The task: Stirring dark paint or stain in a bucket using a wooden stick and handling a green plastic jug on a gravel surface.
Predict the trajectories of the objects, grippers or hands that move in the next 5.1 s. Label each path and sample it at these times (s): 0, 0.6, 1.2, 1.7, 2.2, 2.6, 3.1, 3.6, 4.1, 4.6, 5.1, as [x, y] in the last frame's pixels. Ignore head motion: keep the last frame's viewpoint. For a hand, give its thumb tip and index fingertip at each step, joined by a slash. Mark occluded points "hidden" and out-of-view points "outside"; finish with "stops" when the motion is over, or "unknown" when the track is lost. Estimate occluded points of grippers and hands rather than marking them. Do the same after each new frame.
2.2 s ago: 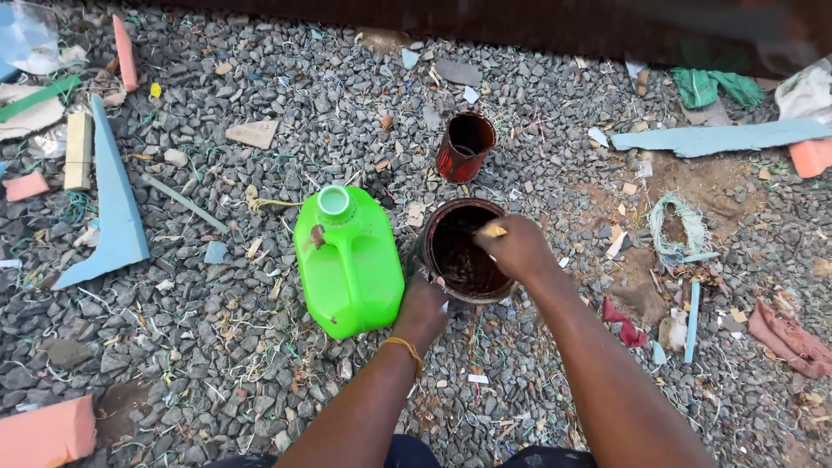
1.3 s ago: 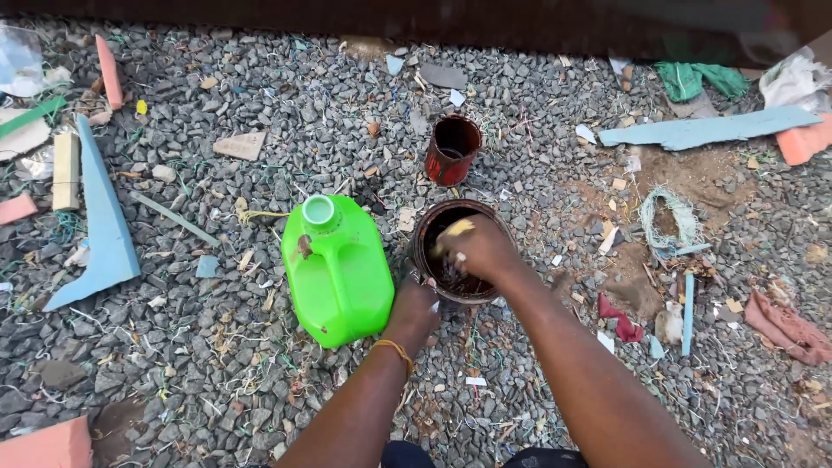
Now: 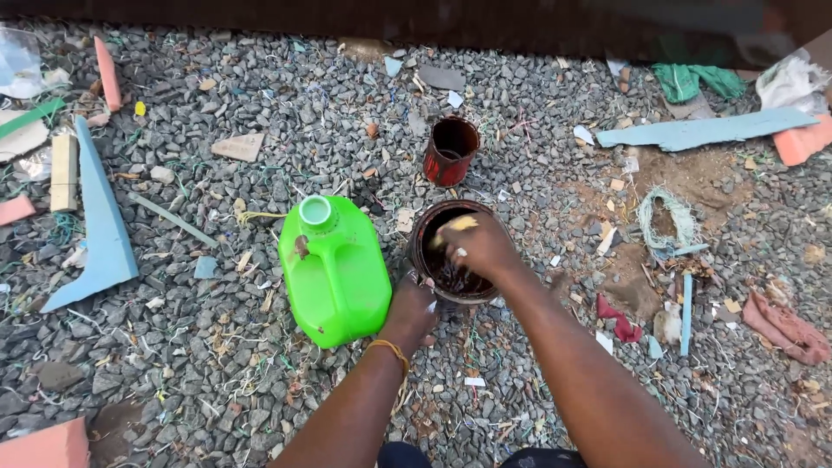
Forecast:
wooden stirring stick: [456, 226] [467, 238] [487, 229] [462, 231] [453, 234] [442, 231] [438, 232] [453, 239] [450, 226] [464, 220] [462, 252]
left hand: [434, 305]/[426, 293] [439, 284]/[422, 279] [426, 311]/[424, 293] [433, 286]/[421, 278] [425, 304]/[416, 292] [432, 306]/[420, 290] [433, 288]/[417, 276] [433, 301]/[419, 289] [430, 311]/[422, 292] [430, 278]/[425, 276] [430, 289]/[418, 279]
right hand: [448, 233]/[450, 242] [466, 242]/[468, 254] [481, 239]/[486, 250] [454, 233]/[453, 243] [442, 232]/[434, 237] [428, 250]/[430, 249] [432, 249]/[438, 259] [451, 254]/[456, 260] [436, 236]/[432, 243] [451, 229]/[447, 230] [461, 260]/[458, 261]

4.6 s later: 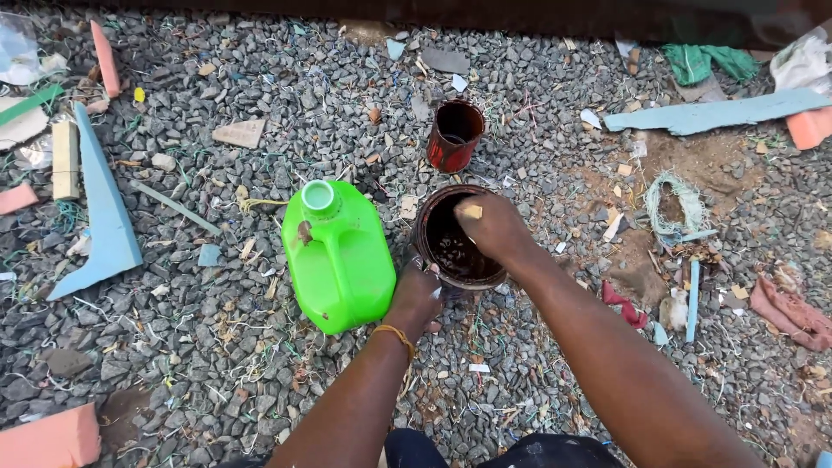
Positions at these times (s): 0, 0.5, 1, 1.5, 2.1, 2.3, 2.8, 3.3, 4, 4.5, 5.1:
wooden stirring stick: [472, 212] [469, 244] [481, 221] [460, 230] [471, 223] [461, 242] [480, 219] [510, 223] [513, 257] [514, 293] [504, 234]
large purple paint can: [464, 239] [464, 243] [461, 241] [462, 239] [463, 244] [464, 242] [463, 242] [462, 242] [488, 281] [495, 270] [482, 259]
left hand: [437, 270]/[431, 269] [437, 282]/[424, 272] [438, 296]/[433, 275] [441, 280]/[433, 274] [441, 294]/[436, 280] [440, 300]/[428, 277] [440, 296]/[436, 278] [439, 264]/[429, 267] [466, 303]/[440, 271] [459, 283]/[435, 257] [443, 265]/[426, 256]
right hand: [459, 221]/[454, 222] [469, 252]/[465, 254] [469, 234]/[468, 240] [460, 245]/[463, 246] [459, 228]/[454, 229] [463, 257]/[464, 257] [466, 229]/[458, 229] [508, 229]/[504, 223] [504, 264]/[498, 265] [506, 292]/[497, 291] [494, 244]/[487, 249]

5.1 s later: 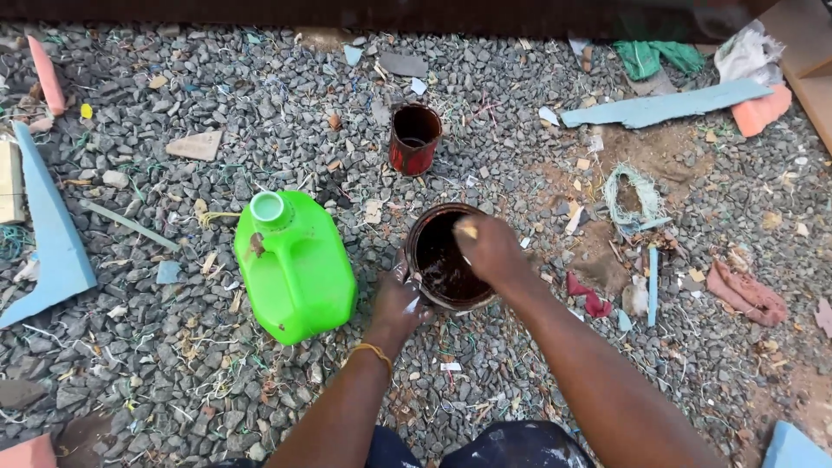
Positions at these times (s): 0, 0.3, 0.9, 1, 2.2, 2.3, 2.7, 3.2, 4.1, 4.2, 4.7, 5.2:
wooden stirring stick: [467, 231] [477, 239] [458, 250] [481, 249] [473, 255] [446, 250] [476, 243] [445, 250] [460, 256] [455, 245] [477, 267] [510, 251]
left hand: [412, 266]/[397, 257] [410, 272]/[401, 268] [431, 267]/[409, 257] [417, 278]/[402, 269] [424, 290]/[404, 289] [419, 292]/[410, 294] [419, 273]/[420, 284] [419, 277]/[419, 277] [416, 279]/[407, 268] [418, 281]/[410, 264] [411, 297]/[410, 295] [430, 288]/[425, 275]
right hand: [458, 242]/[452, 247] [466, 247]/[459, 247] [448, 256]/[444, 257] [473, 255]/[469, 259] [466, 256]/[467, 266] [446, 262]/[445, 269] [464, 254]/[456, 253] [442, 264]/[442, 270] [459, 258]/[456, 262] [458, 254]/[453, 255] [485, 267]/[477, 264] [507, 266]/[498, 264]

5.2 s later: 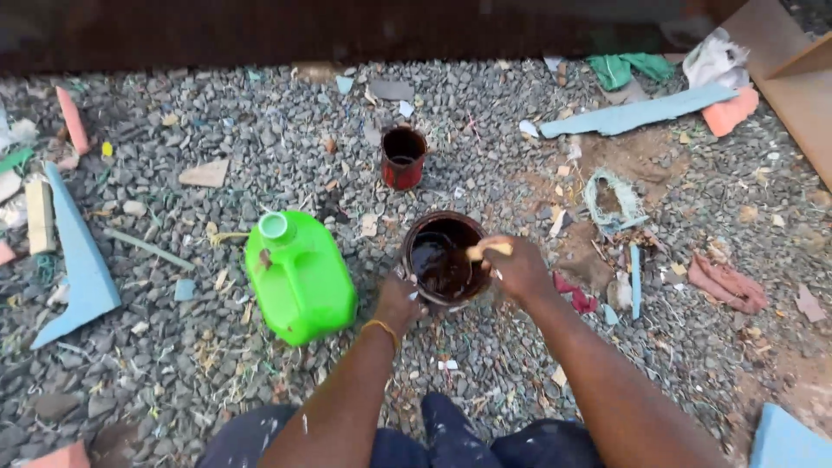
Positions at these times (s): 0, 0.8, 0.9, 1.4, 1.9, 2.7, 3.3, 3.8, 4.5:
wooden stirring stick: [485, 250] [463, 299] [487, 274] [477, 285] [467, 279] [470, 243] [475, 243] [488, 269] [488, 269]
large purple paint can: [446, 260] [446, 274] [449, 273] [450, 273] [451, 274] [449, 266] [448, 263] [448, 279] [448, 279]
green plastic jug: [299, 277] [299, 277] [299, 277] [299, 277] [299, 277] [299, 277] [299, 277] [299, 277] [321, 300]
small whitish jug cap: [273, 225] [273, 225] [273, 225] [273, 225] [273, 225] [273, 225] [273, 225] [288, 233] [305, 242]
left hand: [422, 291]/[418, 280] [438, 320]/[416, 280] [440, 324]/[416, 280] [431, 301]/[418, 267] [434, 298]/[413, 272] [421, 293]/[407, 281] [428, 284]/[414, 274] [275, 205]/[257, 193] [302, 245]/[298, 244]
right hand: [485, 263]/[477, 262] [480, 289]/[471, 285] [488, 280]/[478, 275] [486, 281]/[481, 277] [474, 284]/[466, 278] [458, 254]/[457, 258] [472, 246]/[467, 244] [443, 246]/[453, 229] [316, 286]/[340, 261]

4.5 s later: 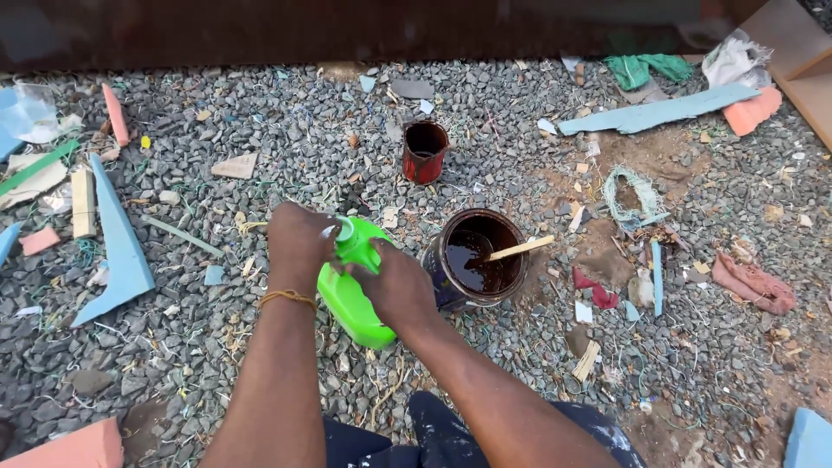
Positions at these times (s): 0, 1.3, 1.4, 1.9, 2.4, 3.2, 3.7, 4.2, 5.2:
small whitish jug cap: [341, 227] [356, 212] [345, 204] [302, 201] [288, 192] [283, 206] [364, 212] [337, 240] [325, 233]
left hand: [334, 232]/[330, 231] [352, 225]/[346, 222] [342, 222]/[333, 221] [312, 223]/[295, 216] [280, 208]/[279, 219] [285, 217]/[283, 219] [358, 215]/[358, 210] [330, 239]/[335, 231] [452, 280]/[452, 283]
right hand: [352, 270]/[373, 247] [438, 294]/[430, 286] [440, 292]/[432, 283] [431, 293]/[429, 280] [437, 292]/[433, 283] [430, 287]/[422, 277] [358, 291]/[385, 265] [342, 236]/[351, 238] [548, 213]/[576, 224]

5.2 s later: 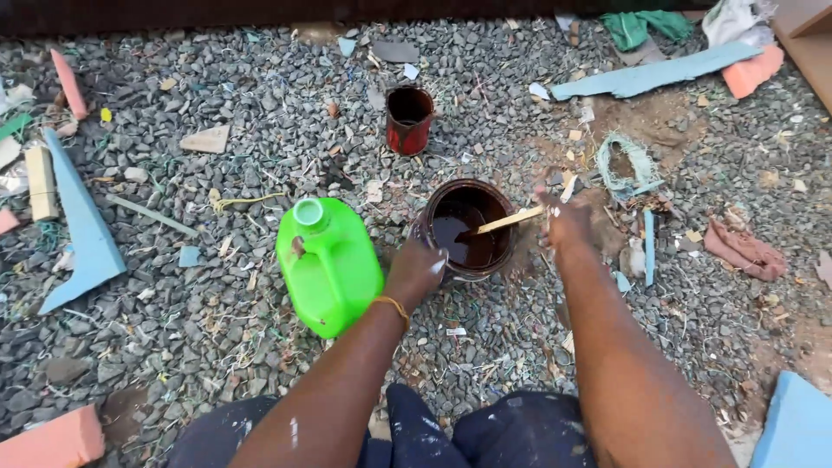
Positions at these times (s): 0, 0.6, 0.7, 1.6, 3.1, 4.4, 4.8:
wooden stirring stick: [504, 222] [478, 209] [477, 208] [465, 198] [466, 213] [468, 223] [476, 214]
left hand: [443, 258]/[443, 261] [462, 273]/[455, 261] [452, 268]/[439, 260] [434, 264]/[425, 242] [440, 263]/[428, 232] [448, 279]/[438, 263] [441, 266]/[426, 251]
right hand: [543, 188]/[571, 200] [455, 209]/[466, 218] [462, 218]/[469, 219] [460, 208]/[456, 212] [461, 227]/[456, 228] [461, 234]/[455, 236] [469, 224]/[463, 228]

